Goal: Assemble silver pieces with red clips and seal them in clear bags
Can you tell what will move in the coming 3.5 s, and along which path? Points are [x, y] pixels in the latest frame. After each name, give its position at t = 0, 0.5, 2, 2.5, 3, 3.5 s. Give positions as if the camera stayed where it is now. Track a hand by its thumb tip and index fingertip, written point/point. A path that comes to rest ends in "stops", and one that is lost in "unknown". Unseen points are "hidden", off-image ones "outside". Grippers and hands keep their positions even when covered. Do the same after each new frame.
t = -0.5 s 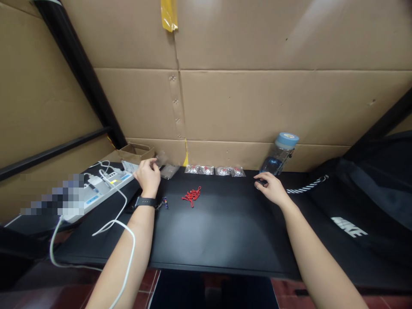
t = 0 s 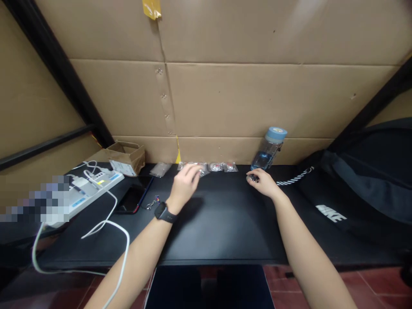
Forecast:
clear plastic bag: [203, 170] [216, 184] stops
round silver piece: [251, 178] [251, 179] [220, 184] [218, 187] stops
left hand: [198, 173]/[203, 169] [195, 175]/[199, 174] [214, 184]/[215, 184] stops
right hand: [249, 180]/[246, 176] [250, 184]/[247, 179] [222, 193]/[222, 176] [220, 196]/[220, 178] [219, 196]/[222, 183] [220, 189]/[220, 190]

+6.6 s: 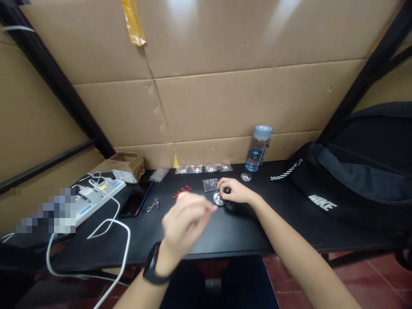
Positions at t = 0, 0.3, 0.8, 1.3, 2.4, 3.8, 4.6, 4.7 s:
round silver piece: [245, 177] [245, 177] [242, 176] [244, 176] [213, 176] [209, 182] [209, 187] [211, 189]
right hand: [222, 196]/[223, 197] [221, 199]/[221, 201] [238, 179]/[236, 173] [244, 179]/[241, 174] [216, 185]/[217, 172] [210, 194]/[215, 183] [216, 190]/[214, 192] [218, 191]/[217, 193]

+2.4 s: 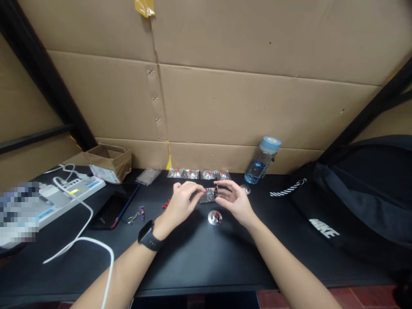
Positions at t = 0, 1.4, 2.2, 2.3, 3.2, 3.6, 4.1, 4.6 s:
round silver piece: [215, 218] [215, 218] [215, 218] [215, 218] [215, 218] [214, 218] [217, 219] [214, 205]
round silver piece: [216, 191] [210, 197] [209, 203] [212, 206] [206, 212] [200, 217] [198, 221] [205, 207]
small red clip: [217, 216] [217, 216] hidden hidden hidden [217, 215] [218, 216] [217, 204]
small red clip: [205, 191] [208, 198] hidden hidden [214, 210] [199, 214] [198, 214] [201, 201]
left hand: [202, 192]/[203, 193] [205, 198]/[208, 200] [202, 194]/[207, 191] [205, 199]/[209, 197] [214, 210]/[216, 212] [205, 215]/[205, 217] [201, 214]/[198, 217] [204, 203]/[204, 204]
right hand: [217, 200]/[219, 184] [209, 211]/[215, 198] [215, 205]/[213, 208] [217, 206]/[216, 209] [217, 209]/[217, 212] [222, 225]/[217, 216] [219, 219]/[214, 221] [219, 200]/[219, 204]

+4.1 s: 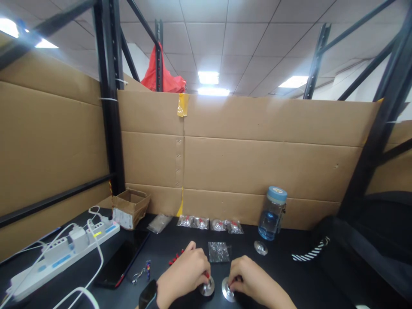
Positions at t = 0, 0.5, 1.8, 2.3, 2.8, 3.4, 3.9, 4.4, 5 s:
round silver piece: [229, 289] [225, 264] [223, 252] [244, 241] [245, 264] [237, 263] [229, 262] [227, 257] [221, 250]
round silver piece: [207, 286] [215, 265] [222, 252] [243, 241] [244, 264] [236, 263] [229, 262] [226, 257] [221, 250]
small red clip: [230, 284] [227, 263] hidden hidden hidden hidden hidden hidden hidden
small red clip: [207, 277] [211, 258] [219, 253] [238, 243] hidden hidden hidden hidden hidden
left hand: [211, 279]/[207, 282] [213, 260]/[214, 261] [216, 250]/[215, 242] [221, 284]/[227, 268] [226, 287]/[232, 271] [228, 294]/[233, 274] [227, 294]/[233, 277] [225, 299]/[233, 279] [224, 300]/[232, 284]
right hand: [231, 289]/[226, 291] [230, 258]/[230, 264] [226, 259]/[223, 243] [242, 244]/[244, 234] [244, 273]/[242, 265] [236, 272]/[236, 265] [231, 268]/[230, 261] [231, 262]/[232, 257] [225, 257]/[229, 252]

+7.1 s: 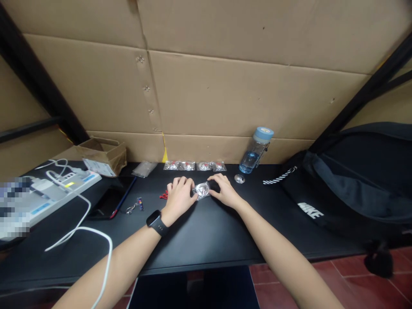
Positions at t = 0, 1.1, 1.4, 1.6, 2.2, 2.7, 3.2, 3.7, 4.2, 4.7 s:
clear plastic bag: [202, 190] [202, 188] [198, 183] [190, 169] [182, 164] [185, 165] stops
round silver piece: [202, 190] [202, 188] [199, 183] [191, 169] [182, 164] [186, 164] stops
round silver piece: [202, 190] [202, 188] [199, 183] [191, 169] [182, 164] [186, 164] stops
clear plastic bag: hidden hidden hidden hidden [139, 167] [124, 155] [210, 187] [215, 189] stops
left hand: [196, 193]/[195, 191] [196, 189]/[194, 193] [191, 183]/[189, 189] [179, 174]/[179, 177] [146, 167]/[145, 166] [129, 158]/[129, 156] [204, 188]/[208, 181] [171, 186]/[174, 186] [173, 187]/[174, 188] [181, 179]/[180, 181]
right hand: [210, 191]/[207, 184] [208, 187]/[207, 189] [202, 187]/[204, 183] [196, 174]/[197, 172] [188, 164]/[190, 158] [211, 167]/[211, 161] [243, 183]/[241, 173] [241, 183]/[239, 175] [240, 183]/[237, 177] [240, 181]/[237, 170]

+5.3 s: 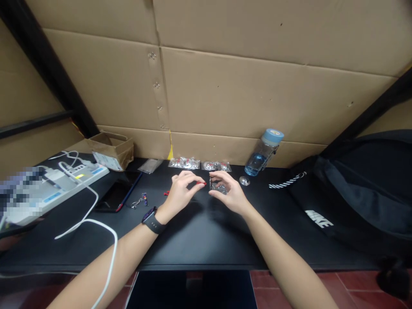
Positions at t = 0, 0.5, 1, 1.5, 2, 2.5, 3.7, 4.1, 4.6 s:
round silver piece: [210, 183] [207, 187] [205, 187] [203, 185] [207, 184] [203, 183] [197, 194] [196, 195] [198, 190]
small red clip: [203, 183] [203, 185] [206, 187] [205, 186] [208, 184] [208, 185] [204, 194] [199, 192] [198, 186]
left hand: [204, 183]/[204, 184] [205, 185]/[205, 186] [206, 187]/[206, 188] [206, 187]/[206, 190] [205, 186]/[208, 178] [207, 192]/[208, 177] [201, 202]/[203, 192] [202, 198]/[203, 196] [197, 185]/[198, 185]
right hand: [210, 192]/[210, 175] [206, 196]/[207, 178] [203, 195]/[207, 185] [209, 189]/[207, 189] [211, 189]/[210, 188] [214, 189]/[214, 188] [243, 174]/[241, 172] [247, 173]/[245, 170] [243, 183]/[241, 174]

